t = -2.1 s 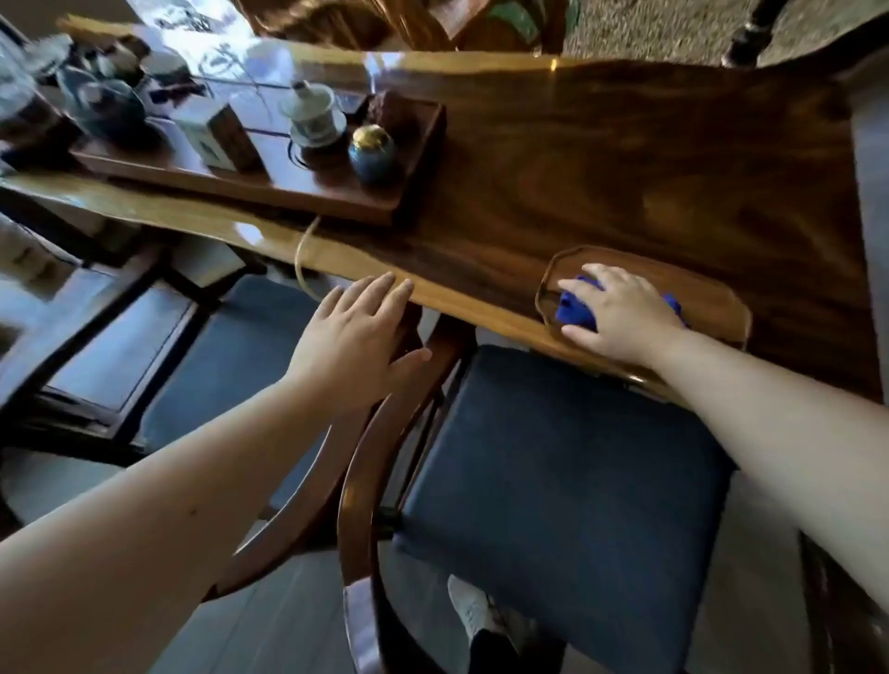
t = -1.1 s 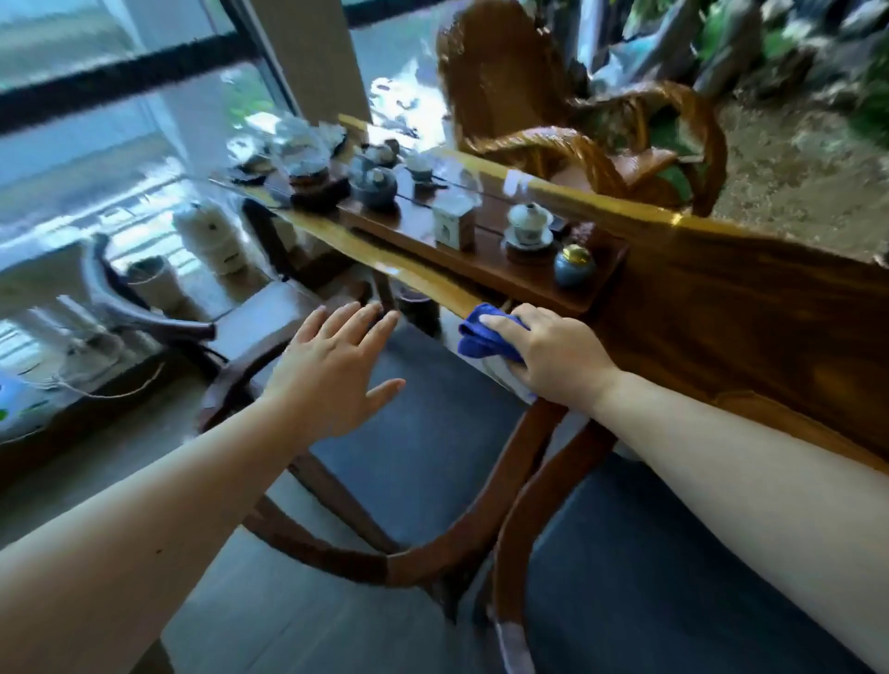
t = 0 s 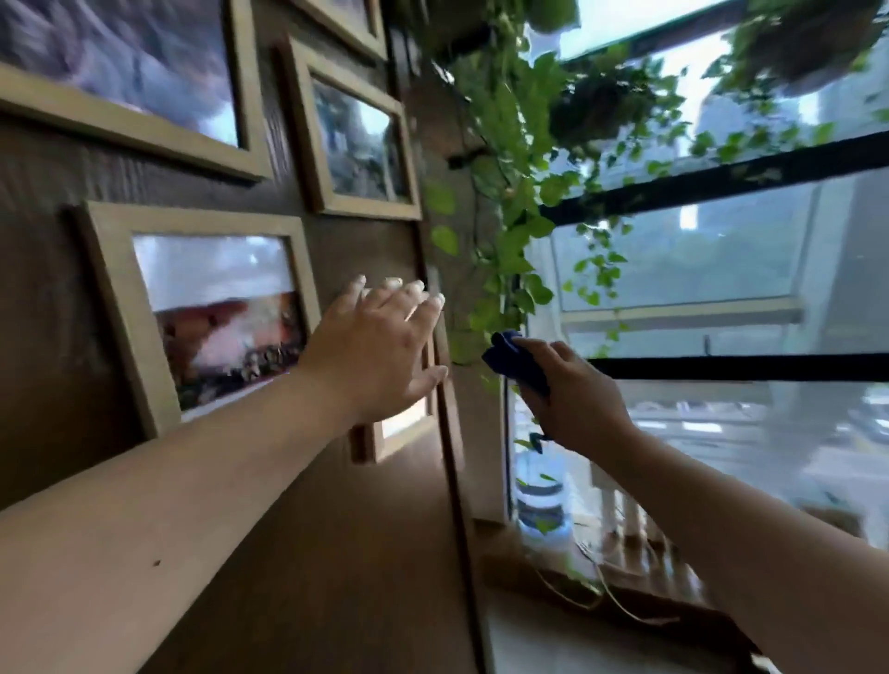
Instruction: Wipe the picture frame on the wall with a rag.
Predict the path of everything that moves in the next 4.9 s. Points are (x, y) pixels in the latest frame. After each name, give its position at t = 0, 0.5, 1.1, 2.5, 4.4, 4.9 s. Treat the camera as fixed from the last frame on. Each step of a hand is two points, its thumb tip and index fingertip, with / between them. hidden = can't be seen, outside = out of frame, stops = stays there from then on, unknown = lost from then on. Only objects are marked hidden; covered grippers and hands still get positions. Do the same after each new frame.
blue rag: (513, 360) (422, 210) (351, 105) (359, 168) (249, 30) outside
left hand: (449, 367)/(438, 286) (353, 186)/(340, 103) (352, 151)/(315, 38) (343, 168)/(308, 55) unknown
right hand: (521, 385)/(516, 341) (421, 225)/(419, 187) (362, 123)/(355, 77) (366, 188)/(353, 147) (254, 61)/outside outside

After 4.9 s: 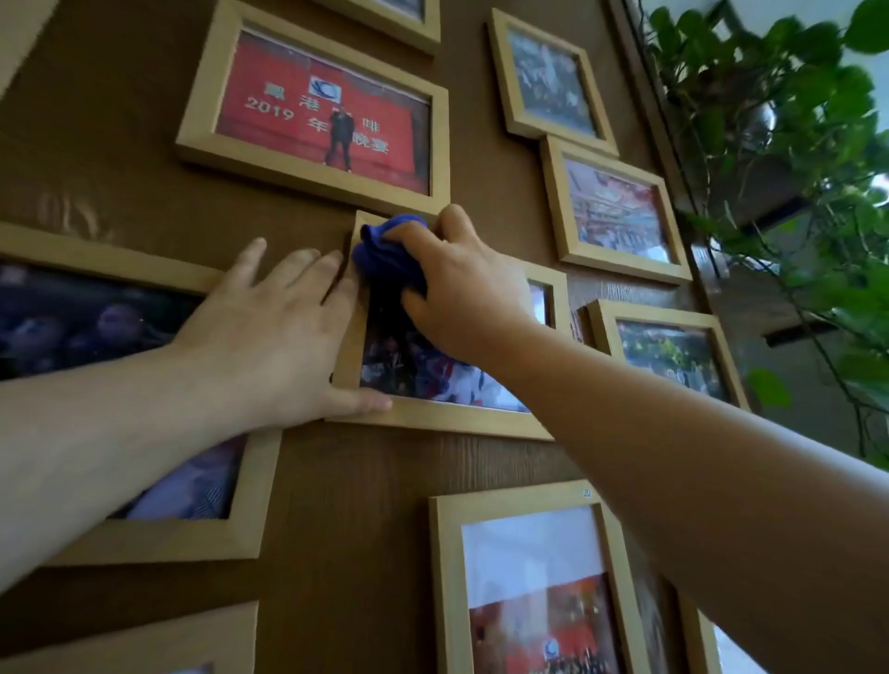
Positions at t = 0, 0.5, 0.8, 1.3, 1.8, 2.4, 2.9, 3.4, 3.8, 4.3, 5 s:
blue rag: (389, 253) (530, 315) (399, 310) (502, 357) (475, 386) (462, 394) (481, 400) (380, 535) (209, 601) outside outside
left hand: (399, 399)/(353, 263) (397, 400)/(361, 260) (396, 395)/(361, 260) (394, 399)/(357, 260) (397, 401)/(358, 262) (404, 401)/(357, 262) (397, 415)/(356, 297) (287, 646)/(275, 461) outside/(65, 552) outside outside
right hand: (402, 288)/(397, 231) (536, 336)/(535, 287) (398, 342)/(391, 287) (506, 367)/(501, 324) (483, 406)/(458, 376) (456, 400)/(443, 375) (476, 421)/(460, 369) (391, 589)/(365, 507) outside/(214, 570) outside outside

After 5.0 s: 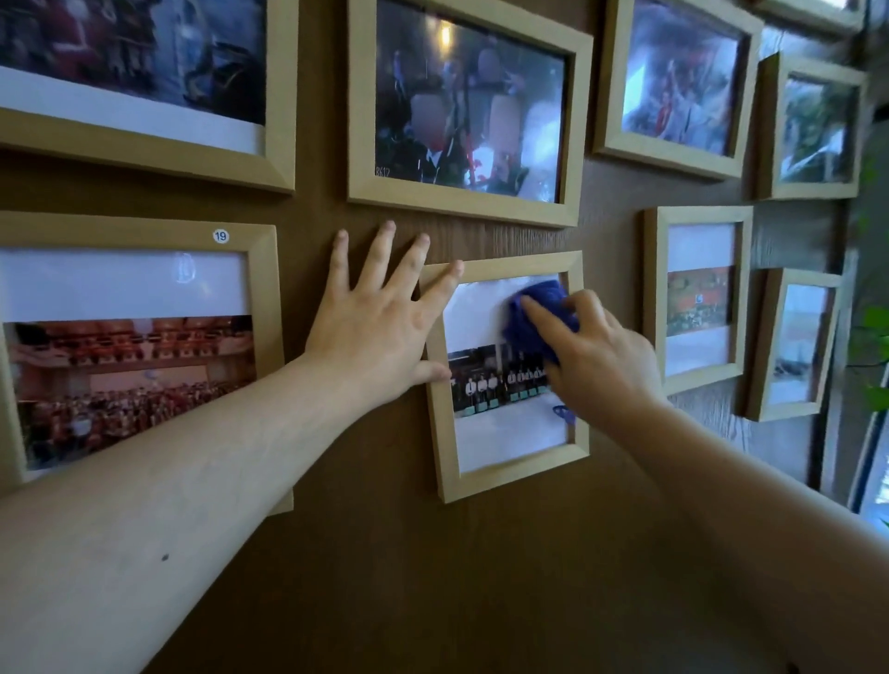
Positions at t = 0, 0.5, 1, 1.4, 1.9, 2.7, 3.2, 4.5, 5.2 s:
blue rag: (539, 317) (494, 336) (483, 382) (485, 401) (496, 440) (545, 462) (528, 428) (123, 304) (205, 335)
left hand: (457, 370)/(455, 253) (458, 366)/(458, 251) (459, 366)/(458, 252) (459, 366)/(457, 249) (458, 367)/(456, 251) (459, 367)/(460, 250) (437, 388)/(431, 274) (30, 449)/outside (36, 450)/outside
right hand: (547, 361)/(534, 300) (507, 380)/(491, 313) (491, 423)/(475, 361) (487, 448)/(476, 379) (500, 481)/(489, 417) (551, 462)/(530, 440) (537, 456)/(520, 400) (139, 358)/(124, 284) (215, 388)/(211, 330)

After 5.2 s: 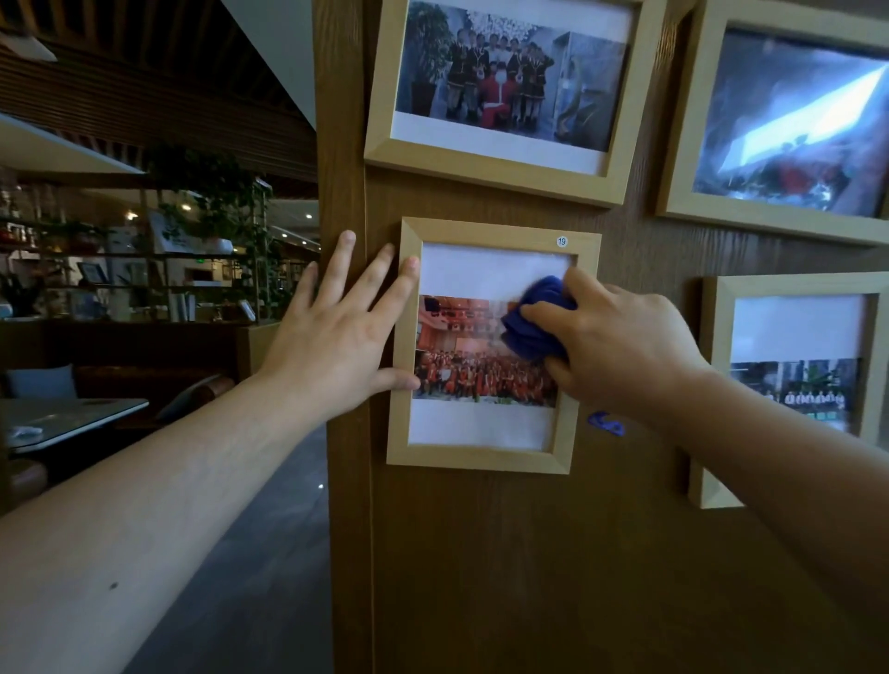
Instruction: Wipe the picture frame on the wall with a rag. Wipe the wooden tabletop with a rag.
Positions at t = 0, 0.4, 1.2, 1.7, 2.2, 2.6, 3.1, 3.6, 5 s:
blue rag: (539, 318) (449, 347) (450, 430) (530, 449) (539, 380) (740, 373) outside hidden hidden
left hand: (421, 384)/(407, 254) (418, 384)/(408, 254) (421, 382)/(406, 256) (418, 384)/(406, 255) (460, 386)/(450, 273) (697, 415)/(689, 324) outside outside unknown
right hand: (545, 360)/(540, 314) (467, 383)/(444, 331) (475, 456)/(439, 426) (551, 463)/(528, 443) (568, 423)/(529, 368) (765, 417)/(746, 350) outside unknown

